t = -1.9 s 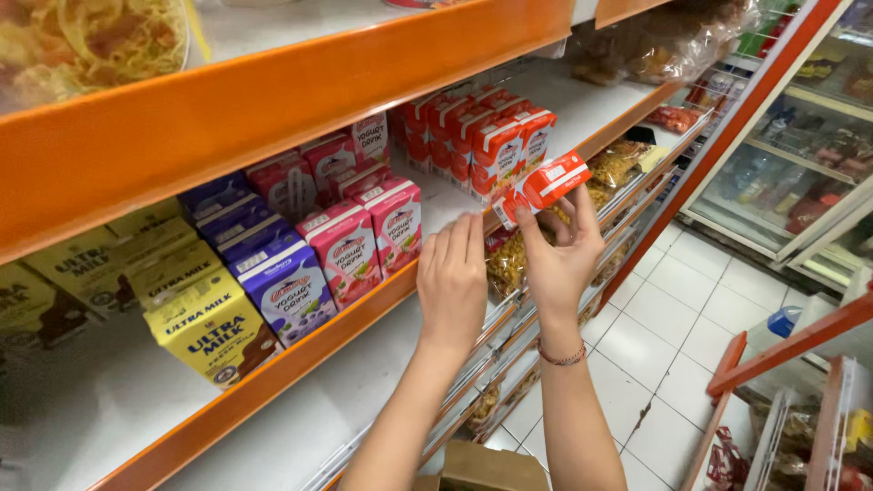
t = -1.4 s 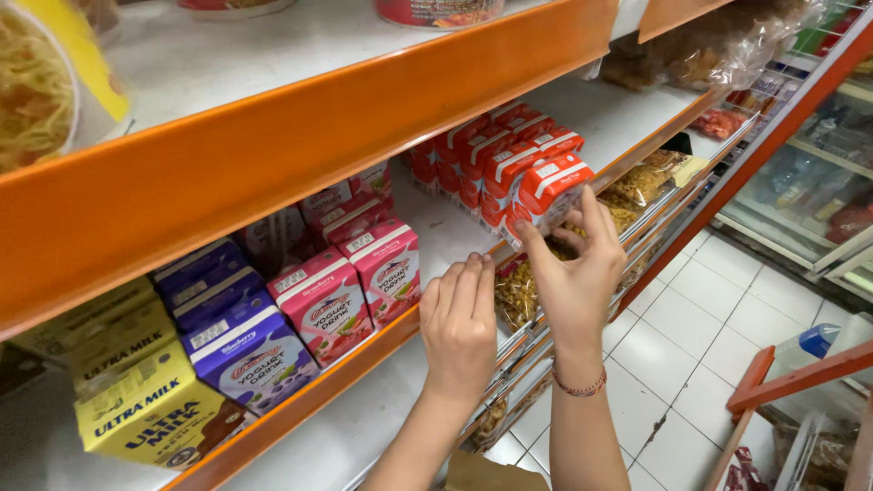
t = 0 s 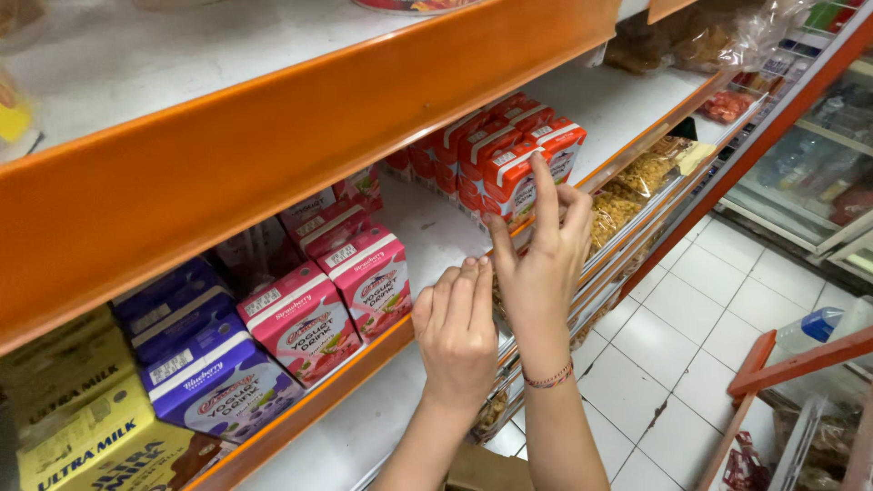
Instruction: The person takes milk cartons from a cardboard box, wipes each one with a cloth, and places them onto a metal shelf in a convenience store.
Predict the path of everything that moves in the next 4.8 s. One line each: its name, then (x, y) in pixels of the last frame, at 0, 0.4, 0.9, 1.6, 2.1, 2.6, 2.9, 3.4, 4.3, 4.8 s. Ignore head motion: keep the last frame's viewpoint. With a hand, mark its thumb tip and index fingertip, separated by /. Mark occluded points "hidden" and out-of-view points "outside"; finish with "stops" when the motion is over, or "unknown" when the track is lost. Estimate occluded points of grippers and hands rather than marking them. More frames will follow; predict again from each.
yellow Ultra Milk carton: hidden hidden hidden (498, 483) (490, 485) (506, 485) outside outside outside outside
left hand: (483, 291)/(478, 259) (480, 289)/(481, 248) (535, 456)/(544, 439) outside/(489, 481) (503, 489)/outside outside outside outside outside outside
right hand: (491, 220)/(540, 158) (532, 317)/(563, 286) (575, 461)/(586, 442) outside outside (515, 486)/(504, 485) outside/(492, 490) outside outside outside

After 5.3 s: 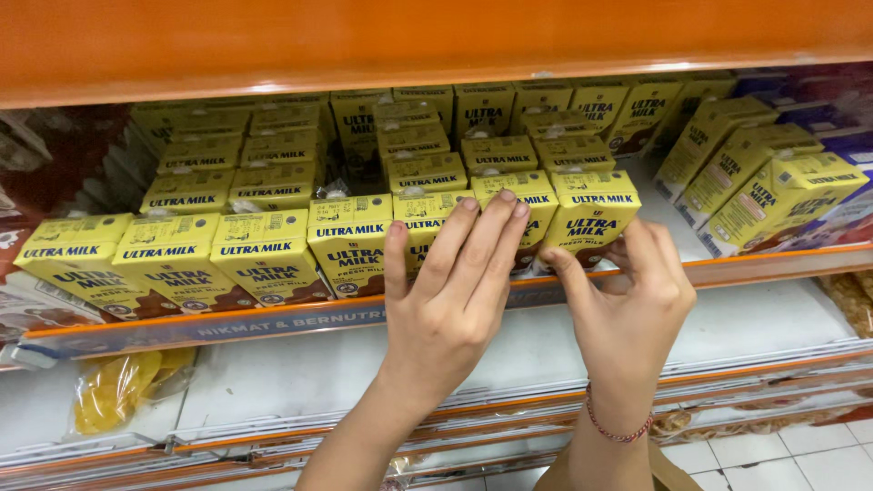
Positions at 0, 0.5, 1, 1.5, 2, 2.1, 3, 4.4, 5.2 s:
yellow Ultra Milk carton: hidden hidden hidden hidden (648, 462) (648, 462) (627, 458) outside outside
checkered cloth: outside outside outside outside outside outside outside (596, 485) (581, 453)
left hand: (498, 254)/(515, 207) (544, 309)/(560, 272) outside/(761, 474) outside/(729, 477) (636, 467)/(633, 461) (626, 460)/(630, 455) (611, 468)/(617, 454) (617, 484)/(619, 479) outside
right hand: (547, 243)/(597, 226) (586, 265)/(650, 225) (771, 466)/(810, 454) outside outside outside outside outside outside

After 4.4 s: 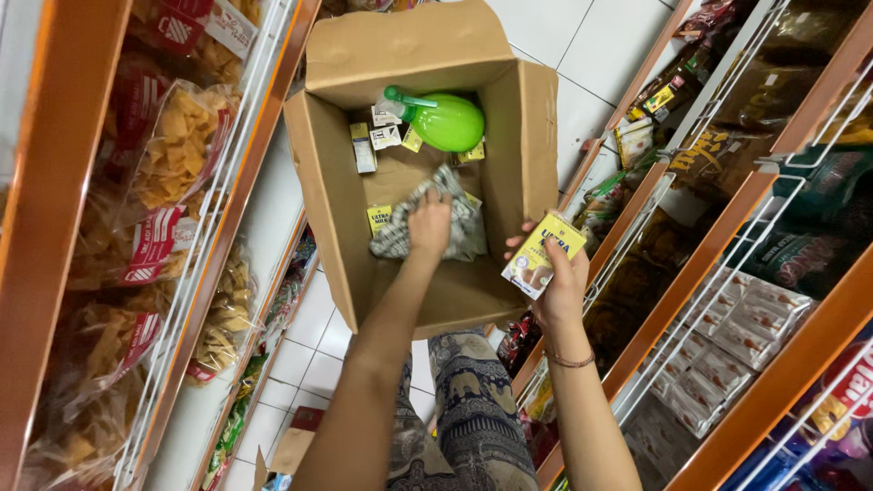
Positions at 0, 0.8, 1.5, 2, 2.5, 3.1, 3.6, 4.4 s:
yellow Ultra Milk carton: (544, 254) (536, 264) (538, 278) (513, 290) (475, 422) (392, 465) outside outside
pale green cloth: hidden (462, 245) (465, 243) (427, 212) (412, 356) (245, 407) outside outside
checkered cloth: (434, 221) (398, 211) stops
left hand: (441, 212)/(443, 203) (466, 237)/(466, 234) (458, 232)/(454, 232) (372, 230)/(408, 194) (409, 399)/(382, 311) (183, 474)/(148, 368) outside outside
right hand: (550, 241)/(547, 217) (541, 250)/(535, 232) (543, 264)/(539, 243) (527, 259)/(520, 245) (438, 437)/(429, 302) (461, 410)/(407, 305) outside/(369, 397) outside/(336, 463)

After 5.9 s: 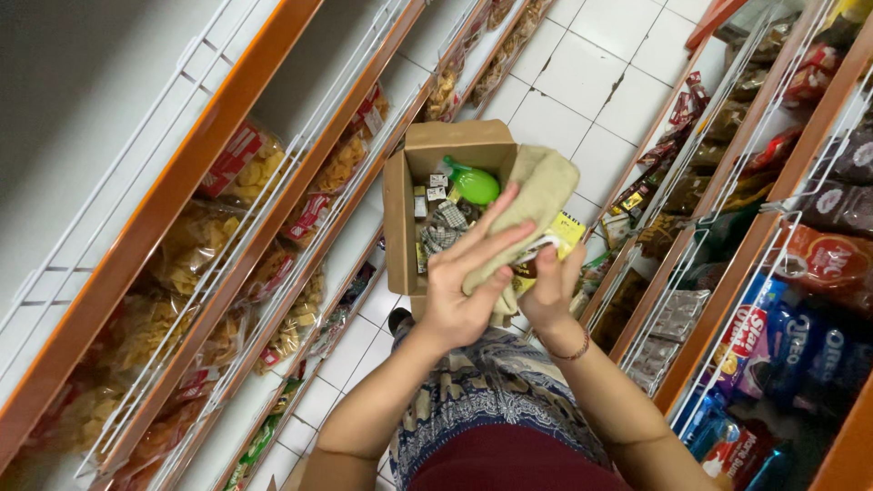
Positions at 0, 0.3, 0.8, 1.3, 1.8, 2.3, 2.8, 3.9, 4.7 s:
yellow Ultra Milk carton: (548, 248) (562, 239) (563, 241) (564, 242) (595, 270) (583, 280) (579, 275) hidden (535, 247)
pale green cloth: (525, 211) (485, 288) (537, 221) (492, 281) (502, 264) (503, 248) hidden hidden hidden
checkered cloth: (443, 229) (443, 229) (443, 229) (443, 229) (443, 229) (474, 221) (501, 220) (484, 225) (496, 299)
left hand: (512, 271)/(527, 228) (473, 310)/(489, 280) (536, 287)/(561, 242) (495, 273)/(498, 231) (493, 256)/(485, 231) (475, 249)/(476, 212) (497, 231)/(482, 213) (523, 304)/(521, 252) (544, 334)/(506, 267)
right hand: (552, 238)/(539, 211) (614, 214)/(547, 173) (578, 230)/(530, 201) (520, 256)/(604, 212) (579, 266)/(608, 243) (581, 278)/(589, 264) (583, 274)/(567, 260) (533, 243)/(515, 217) (566, 241)/(528, 233)

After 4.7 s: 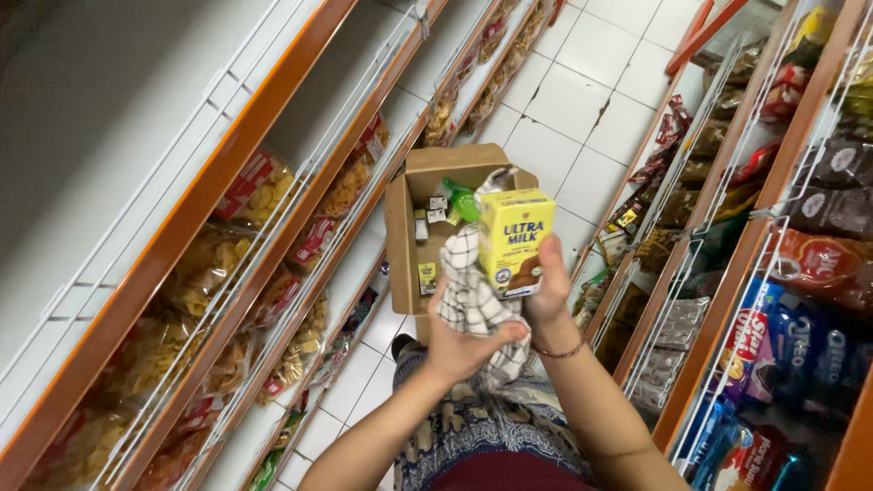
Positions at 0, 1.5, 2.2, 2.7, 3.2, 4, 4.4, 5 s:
yellow Ultra Milk carton: (517, 243) (535, 237) (516, 261) (469, 283) (213, 432) outside outside outside
checkered cloth: (477, 293) (467, 265) (457, 273) (467, 295) stops
left hand: (523, 326)/(487, 261) (465, 262)/(435, 241) (456, 257)/(438, 237) (453, 338)/(444, 281) outside unknown
right hand: (546, 235)/(510, 229) (494, 237)/(561, 222) (490, 269)/(525, 235) (477, 311)/(478, 245) (276, 438)/(248, 335) outside unknown

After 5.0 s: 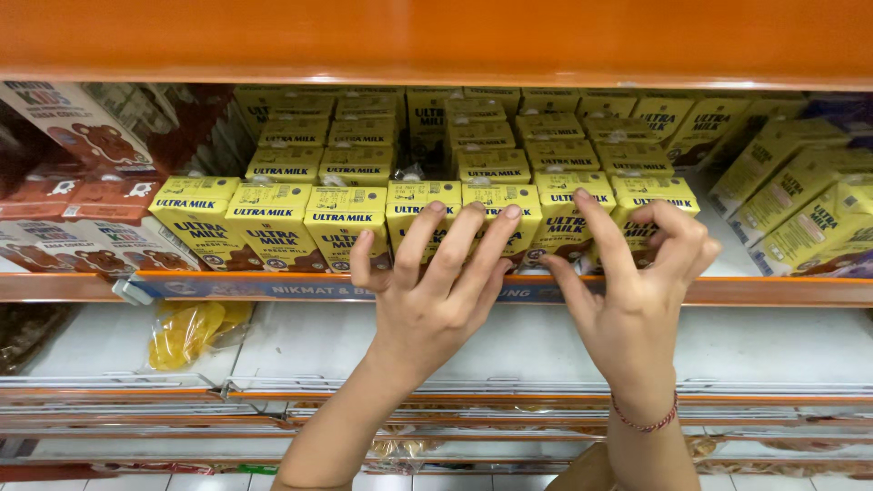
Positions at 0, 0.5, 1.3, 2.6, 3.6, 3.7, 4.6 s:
yellow Ultra Milk carton: (671, 445) (671, 445) (671, 445) (671, 445) (720, 478) (768, 490) outside
left hand: (496, 254)/(507, 218) (493, 257)/(513, 215) (502, 256)/(513, 221) (690, 484)/(685, 472) (714, 485)/(687, 462) outside/(742, 478) outside
right hand: (549, 257)/(586, 200) (577, 251)/(594, 209) (570, 253)/(589, 220) outside outside outside outside

